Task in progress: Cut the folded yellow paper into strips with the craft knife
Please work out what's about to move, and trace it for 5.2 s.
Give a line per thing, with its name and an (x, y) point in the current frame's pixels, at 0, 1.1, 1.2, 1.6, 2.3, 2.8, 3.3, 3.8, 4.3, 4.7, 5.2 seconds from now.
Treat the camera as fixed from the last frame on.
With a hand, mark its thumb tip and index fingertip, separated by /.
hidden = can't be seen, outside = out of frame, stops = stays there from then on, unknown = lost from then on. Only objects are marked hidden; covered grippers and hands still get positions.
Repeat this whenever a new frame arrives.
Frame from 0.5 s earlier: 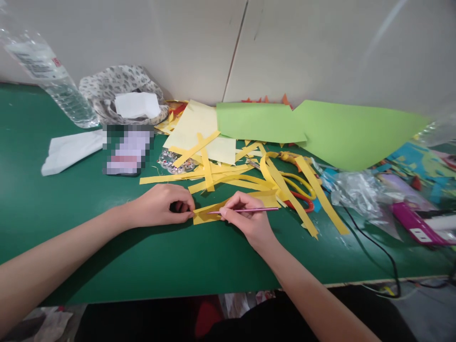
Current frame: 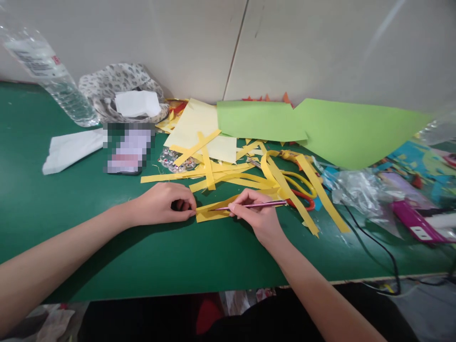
pink craft knife: (251, 205) (248, 213) (247, 213) (253, 211) (248, 209) (252, 210) (268, 210) (250, 209) (250, 211) (264, 209) (252, 210)
folded yellow paper: (227, 207) (227, 209) (226, 208) (228, 208) (231, 204) (229, 205) (236, 207) (229, 205) (228, 206) (235, 205) (228, 205)
left hand: (193, 211)/(190, 214) (201, 210)/(196, 211) (201, 208)/(196, 209) (201, 210)/(197, 211) (197, 204)/(197, 207) stops
right hand: (228, 204)/(236, 211) (225, 212)/(235, 217) (225, 213)/(235, 218) (229, 208)/(237, 214) (227, 207)/(231, 212) (229, 206)/(233, 211) (244, 206)/(247, 210) (226, 208)/(230, 212) (227, 208)/(231, 213) (240, 206)/(244, 210) (228, 208)/(231, 211)

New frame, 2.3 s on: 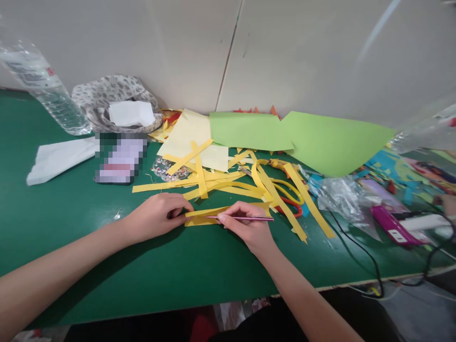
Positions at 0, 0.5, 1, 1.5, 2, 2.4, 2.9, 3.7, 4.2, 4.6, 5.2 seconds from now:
pink craft knife: (239, 218) (243, 218) (257, 219) (240, 218) (240, 219) (254, 217) (242, 219) (251, 218) (242, 220) (255, 215) (243, 220)
right hand: (218, 216)/(222, 221) (220, 215)/(224, 220) (235, 214)/(238, 218) (218, 217)/(221, 221) (218, 217)/(222, 222) (231, 215)/(235, 219) (219, 217)/(223, 220) (227, 216)/(231, 220) (220, 217)/(223, 222) (232, 212)/(235, 216) (218, 216)/(226, 223)

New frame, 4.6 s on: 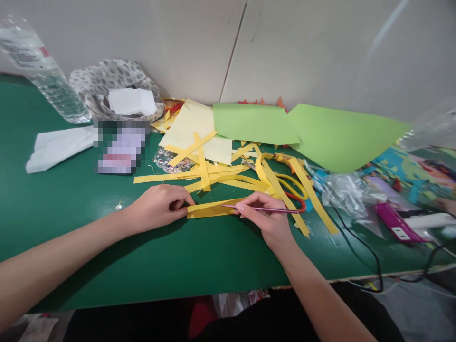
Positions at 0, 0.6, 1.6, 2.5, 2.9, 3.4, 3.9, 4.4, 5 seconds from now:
pink craft knife: (259, 209) (247, 213) (251, 214) (250, 212) (264, 210) (259, 211) (249, 209) (263, 210) (250, 210)
folded yellow paper: (228, 207) (223, 207) (217, 209) stops
right hand: (236, 205)/(238, 209) (221, 209)/(229, 216) (226, 210)/(230, 215) (226, 209)/(231, 212) (239, 208)/(243, 211) (235, 208)/(239, 210) (225, 207)/(229, 211) (239, 206)/(244, 210) (226, 208)/(229, 210)

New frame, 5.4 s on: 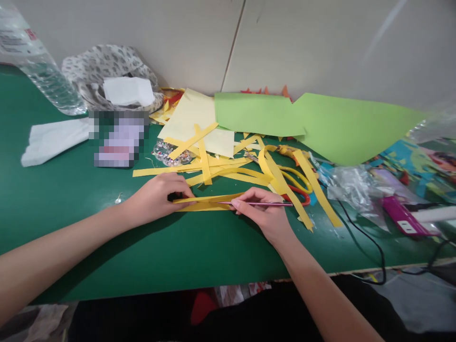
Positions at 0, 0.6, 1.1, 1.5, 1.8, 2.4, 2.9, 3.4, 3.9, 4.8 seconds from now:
pink craft knife: (257, 203) (270, 203) (272, 202) (284, 202) (288, 202) (269, 204) (284, 202) (269, 203) stops
right hand: (232, 202)/(236, 205) (244, 200)/(248, 203) (248, 200)/(251, 202) (261, 200)/(264, 202) (262, 200)/(264, 202) (243, 201)/(246, 203) (260, 200)/(262, 202) (242, 201)/(245, 203) stops

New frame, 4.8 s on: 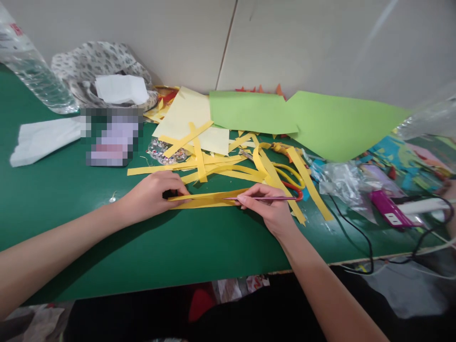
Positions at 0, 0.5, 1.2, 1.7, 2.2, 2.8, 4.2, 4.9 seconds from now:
pink craft knife: (262, 199) (262, 198) (264, 199) (265, 199) (265, 199) (263, 199) (274, 198) (262, 195)
left hand: (191, 199)/(186, 200) (192, 199)/(186, 200) (191, 198)/(186, 200) (192, 199)/(186, 201) (192, 198)/(186, 200) (192, 197)/(186, 200) (187, 184)/(194, 183) (205, 213)/(212, 200)
right hand: (238, 197)/(241, 200) (238, 197)/(241, 199) (240, 196)/(243, 200) (239, 196)/(242, 200) (240, 196)/(245, 200) (239, 198)/(243, 201) (250, 197)/(255, 202) (251, 196)/(258, 200)

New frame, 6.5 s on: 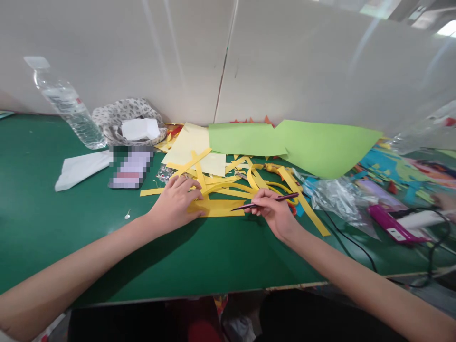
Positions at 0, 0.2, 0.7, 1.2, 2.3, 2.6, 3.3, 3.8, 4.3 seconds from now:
pink craft knife: (265, 202) (270, 201) (256, 202) (258, 215) (248, 204) (245, 200) (243, 201) (242, 200) (246, 199)
folded yellow paper: (214, 208) (211, 207) (209, 206) (210, 207) (207, 210) (202, 205) stops
left hand: (203, 209)/(200, 201) (197, 202)/(193, 202) (195, 200)/(195, 203) (198, 201)/(198, 202) (201, 206)/(200, 207) (196, 203)/(197, 200) stops
right hand: (252, 200)/(258, 205) (257, 199)/(262, 205) (234, 201)/(238, 205) (241, 212)/(244, 217) (232, 200)/(241, 208) (231, 200)/(236, 204) (229, 199)/(234, 204) (228, 201)/(231, 204) (232, 200)/(237, 203)

